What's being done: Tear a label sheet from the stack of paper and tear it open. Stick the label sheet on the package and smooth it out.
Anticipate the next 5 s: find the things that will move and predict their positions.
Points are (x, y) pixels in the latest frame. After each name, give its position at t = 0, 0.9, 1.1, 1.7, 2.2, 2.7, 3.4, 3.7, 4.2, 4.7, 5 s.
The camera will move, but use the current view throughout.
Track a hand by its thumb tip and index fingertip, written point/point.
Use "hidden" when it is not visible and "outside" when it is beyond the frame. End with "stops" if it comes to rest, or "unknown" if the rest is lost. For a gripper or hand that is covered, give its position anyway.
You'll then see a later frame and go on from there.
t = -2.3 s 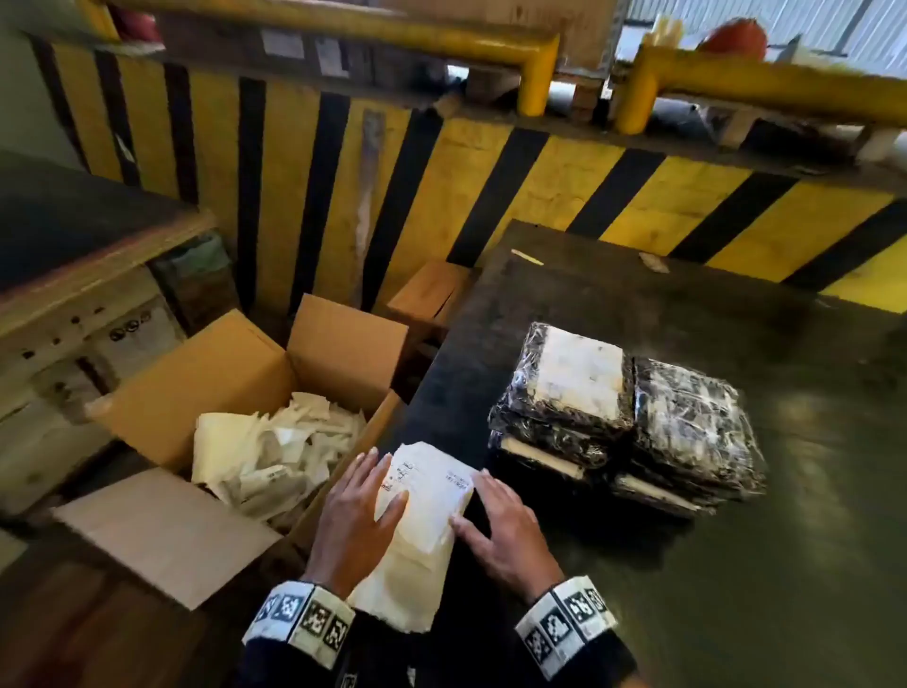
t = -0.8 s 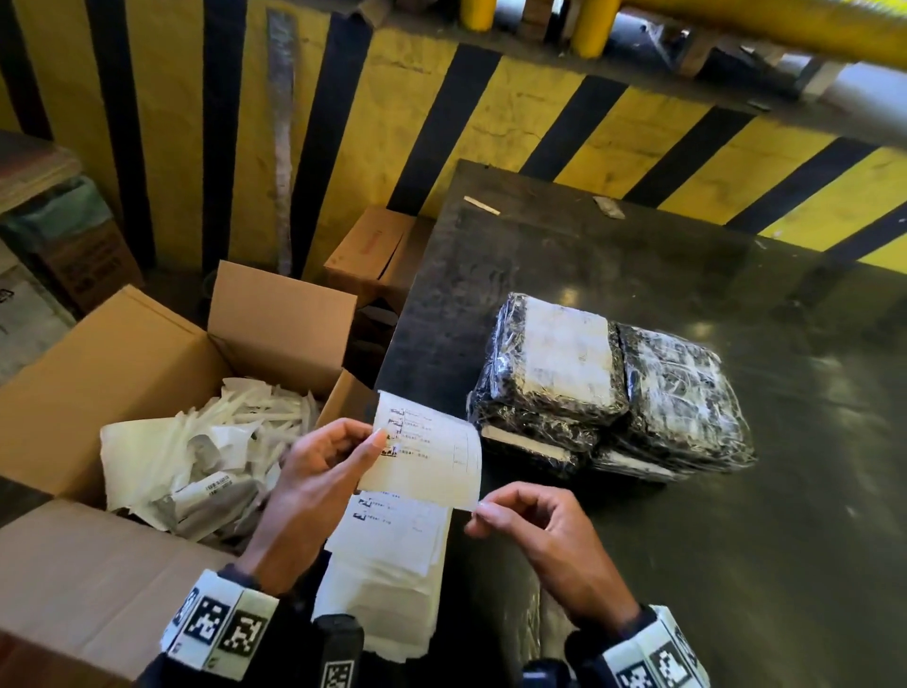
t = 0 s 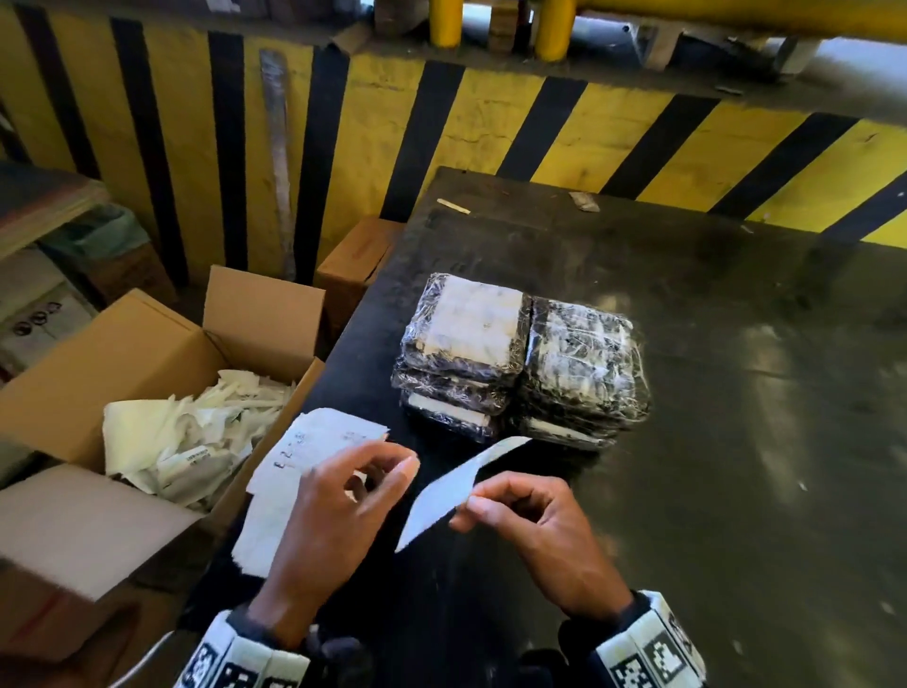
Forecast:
white printed label sheet: (451, 489) (311, 451) (259, 429) (377, 459) (462, 493) (587, 363) (583, 347) (582, 345) (585, 354) (591, 353) (585, 359)
curled label backing paper: hidden (544, 488) (465, 535) (335, 579) (335, 579) hidden hidden hidden hidden hidden hidden
left hand: (415, 465)/(414, 462) (215, 431)/(234, 439) (218, 413)/(237, 417) (370, 479)/(367, 487) (437, 458)/(435, 466) (565, 328)/(539, 355) (562, 323)/(542, 343) (560, 323)/(537, 319) (571, 339)/(550, 320) (580, 395)/(548, 374) (583, 392)/(553, 360)
right hand: (469, 499)/(459, 513) (663, 494)/(646, 489) (491, 491)/(488, 499) (427, 436)/(417, 480) (505, 485)/(501, 496) (633, 344)/(629, 371) (616, 341)/(633, 360) (604, 338)/(623, 347) (608, 345)/(634, 349) (621, 396)/(590, 358) (606, 342)/(608, 318)

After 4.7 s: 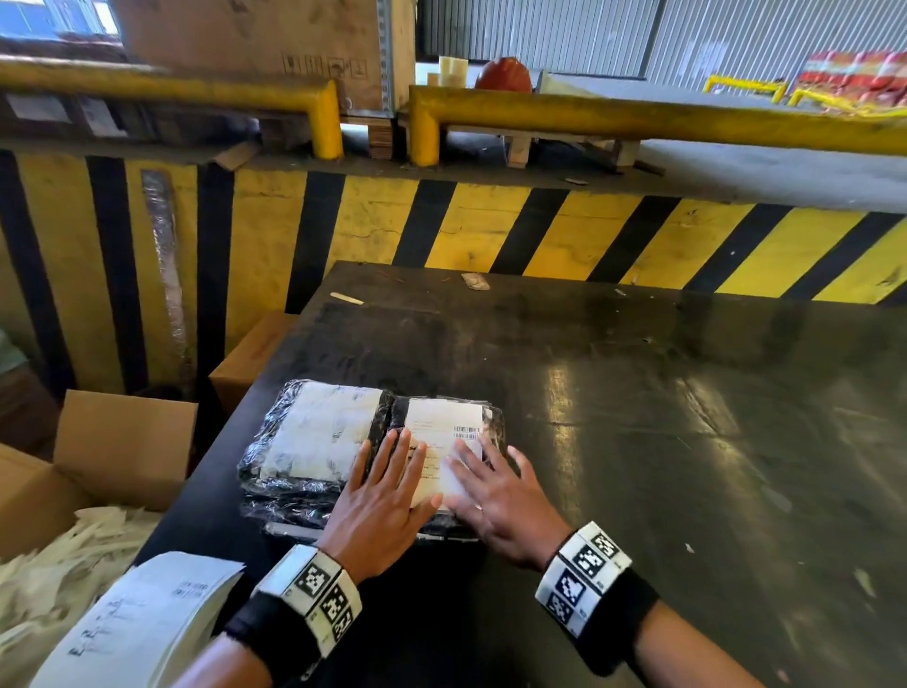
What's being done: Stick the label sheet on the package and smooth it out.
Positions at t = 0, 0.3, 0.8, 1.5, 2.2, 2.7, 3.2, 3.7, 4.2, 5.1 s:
left hand: (435, 498)/(414, 474) (436, 494)/(415, 458) (416, 504)/(406, 465) (416, 501)/(404, 472) (422, 498)/(413, 459) (421, 508)/(417, 443) (418, 511)/(415, 445) (421, 505)/(418, 454) (380, 571)/(386, 508) (456, 477)/(456, 432)
right hand: (456, 501)/(446, 454) (462, 434)/(470, 405) (437, 448)/(450, 411) (398, 440)/(411, 405) (472, 467)/(468, 431) (463, 491)/(464, 440) (451, 528)/(463, 469) (483, 515)/(482, 501) (467, 484)/(455, 446) (466, 482)/(455, 445)

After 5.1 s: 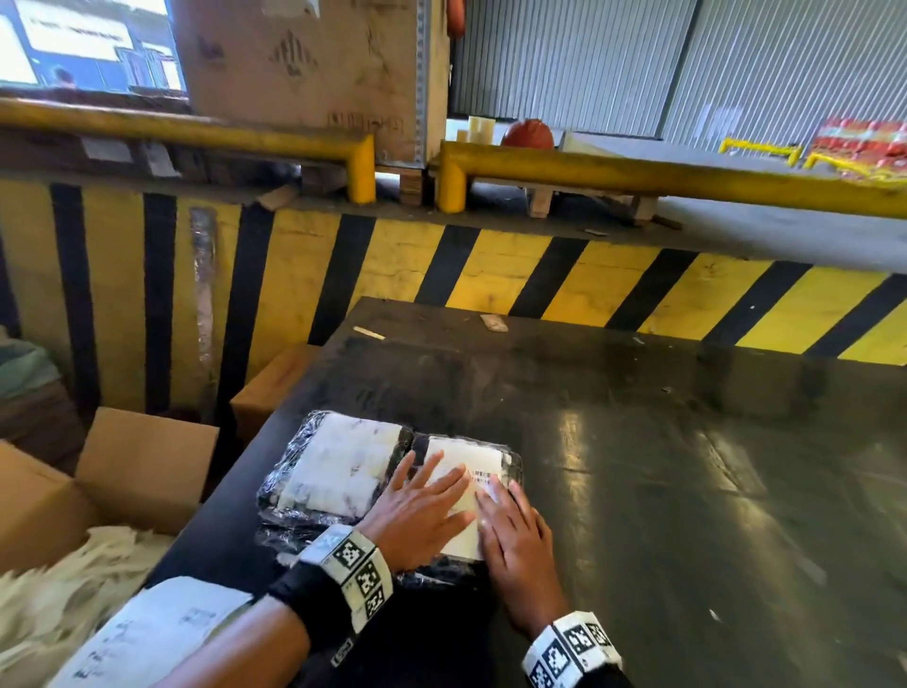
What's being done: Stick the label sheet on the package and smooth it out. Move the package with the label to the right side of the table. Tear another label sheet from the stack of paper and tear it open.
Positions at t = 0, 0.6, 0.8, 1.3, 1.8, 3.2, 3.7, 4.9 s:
white printed label sheet: (461, 492) (455, 497) (457, 496) (480, 520) outside outside stops
black plastic-wrapped package: (461, 499) (461, 499) (460, 500) (479, 525) outside outside stops
white printed label sheet: (149, 636) (149, 636) (149, 636) (149, 636) (149, 636) (149, 636) (154, 649) (179, 561)
left hand: (473, 516)/(473, 471) (457, 492)/(448, 450) (439, 545)/(416, 508) (467, 575)/(454, 532) outside/(541, 656) outside outside (55, 571)/(77, 572)
right hand: (483, 523)/(472, 484) (483, 519)/(487, 483) (491, 524)/(512, 482) (513, 549)/(535, 508) outside outside outside/(260, 639) (143, 632)/(130, 670)

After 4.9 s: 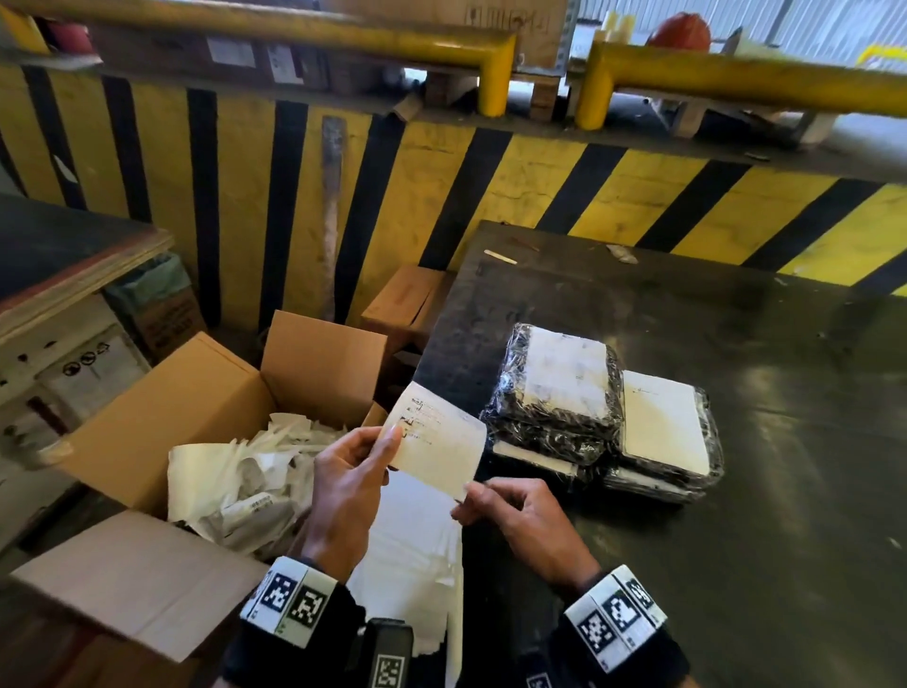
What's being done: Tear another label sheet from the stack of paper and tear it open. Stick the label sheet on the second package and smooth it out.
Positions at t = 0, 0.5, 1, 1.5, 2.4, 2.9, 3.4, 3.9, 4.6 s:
white printed label sheet: (432, 440) (456, 441) (450, 460) (497, 500) (404, 463) (512, 511) (665, 539) (681, 470) (694, 459)
curled label backing paper: hidden hidden hidden hidden (494, 598) (470, 579) stops
left hand: (397, 431)/(405, 435) (418, 429)/(425, 429) (420, 443)/(410, 426) (444, 462)/(452, 474) (385, 452)/(394, 456) (511, 544)/(511, 549) (644, 531)/(630, 516) (680, 458)/(675, 465) (689, 447)/(685, 456)
right hand: (469, 485)/(459, 512) (499, 495)/(487, 502) (486, 496)/(481, 500) (532, 525)/(532, 527) (513, 578)/(511, 591) (551, 511)/(549, 557) (740, 574)/(756, 582) (753, 487)/(744, 490) (763, 462)/(762, 470)

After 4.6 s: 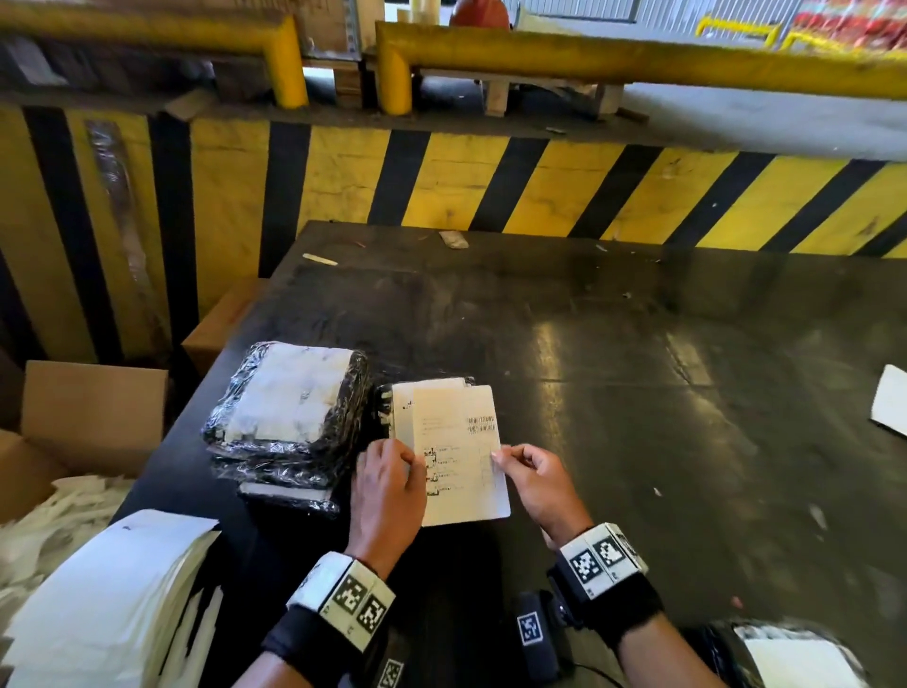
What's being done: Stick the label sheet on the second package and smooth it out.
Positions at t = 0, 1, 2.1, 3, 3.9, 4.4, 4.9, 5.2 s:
white printed label sheet: (461, 454) (435, 430) (432, 433) stops
left hand: (417, 452)/(410, 464) (395, 420)/(395, 436) (430, 465)/(414, 424) (428, 472)/(416, 428) (416, 477)/(410, 435) (409, 480)/(409, 441) stops
right hand: (495, 451)/(493, 461) (466, 423)/(469, 433) (467, 476)/(459, 449) (435, 409)/(450, 381) (412, 442)/(418, 407) (391, 448)/(400, 409) (387, 447)/(392, 406) (445, 449)/(452, 407)

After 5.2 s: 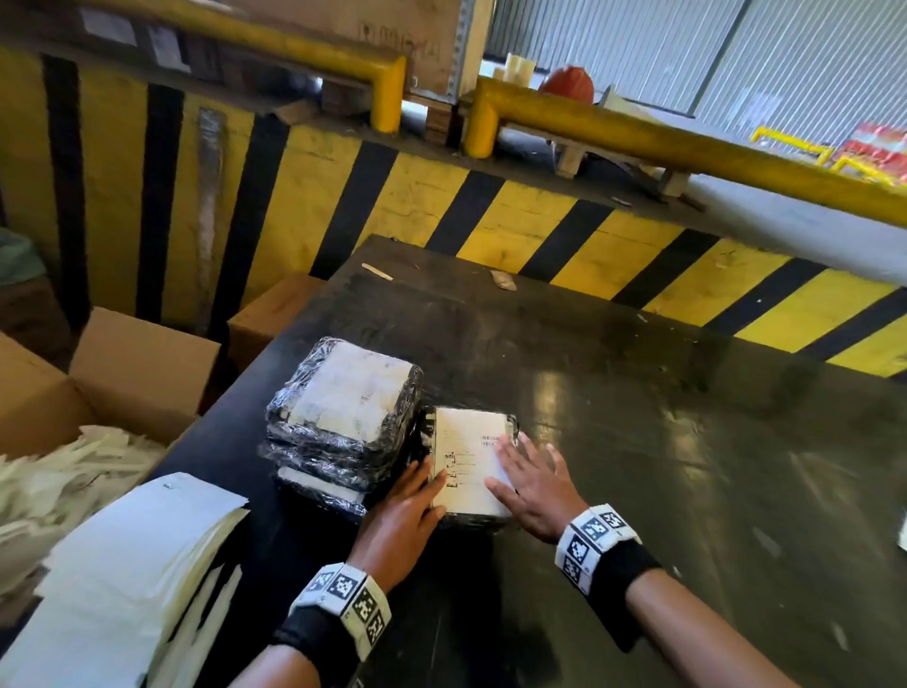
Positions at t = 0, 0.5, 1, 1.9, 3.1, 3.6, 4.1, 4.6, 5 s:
white printed label sheet: (471, 462) (472, 462) (476, 464) (474, 464) (474, 460) (473, 462) (473, 463) (475, 504) (510, 624)
black plastic-wrapped package: (469, 465) (469, 465) (469, 465) (469, 465) (469, 465) (469, 465) (472, 465) (475, 509) (506, 631)
left hand: (443, 501)/(445, 460) (441, 506)/(445, 463) (442, 507)/(445, 464) (438, 548)/(440, 508) (490, 463)/(463, 433) (486, 444)/(451, 414) (466, 490)/(445, 443) (455, 546)/(435, 481) (423, 648)/(425, 592)
right hand: (492, 478)/(495, 439) (491, 502)/(501, 456) (506, 560)/(516, 528) (504, 488)/(501, 456) (505, 491)/(498, 457) (503, 490)/(498, 456) (501, 477)/(522, 445) (508, 520)/(533, 486) (559, 652)/(577, 605)

